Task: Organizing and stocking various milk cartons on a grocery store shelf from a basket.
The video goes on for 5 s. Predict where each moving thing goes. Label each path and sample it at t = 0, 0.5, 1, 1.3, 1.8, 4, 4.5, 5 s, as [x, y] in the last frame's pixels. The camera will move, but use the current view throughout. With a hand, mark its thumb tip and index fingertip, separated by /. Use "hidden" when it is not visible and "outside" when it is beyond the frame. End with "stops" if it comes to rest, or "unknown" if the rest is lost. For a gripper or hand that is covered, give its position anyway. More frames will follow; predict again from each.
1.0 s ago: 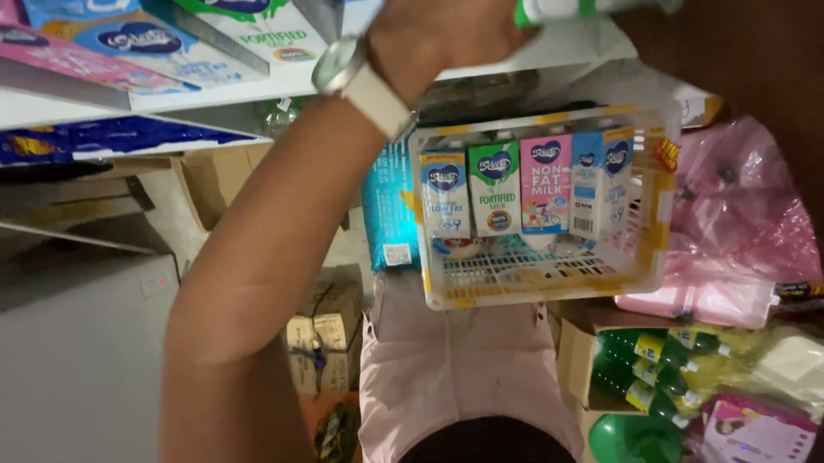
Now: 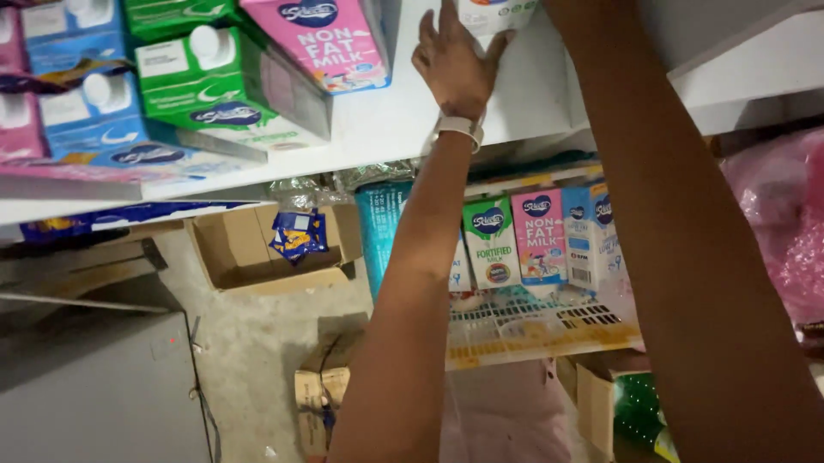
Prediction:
left hand: [509, 35]/outside [505, 24]/outside [470, 95]/[453, 65] [460, 229]/[465, 219] [468, 263]/[462, 254] unknown

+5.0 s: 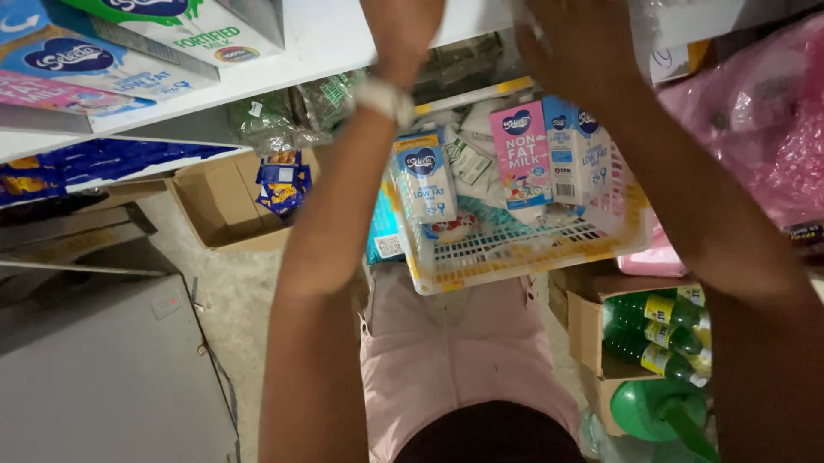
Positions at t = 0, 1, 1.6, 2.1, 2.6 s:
blue low-fat milk carton: [578, 156] [586, 130] [545, 136] [379, 78] outside
left hand: outside/[437, 1] [581, 107]/[548, 91] [542, 160]/[513, 134] [383, 123]/[359, 43] outside
right hand: [539, 55]/[536, 39] [558, 190]/[595, 145] [556, 178]/[590, 115] [456, 117]/[441, 31] outside

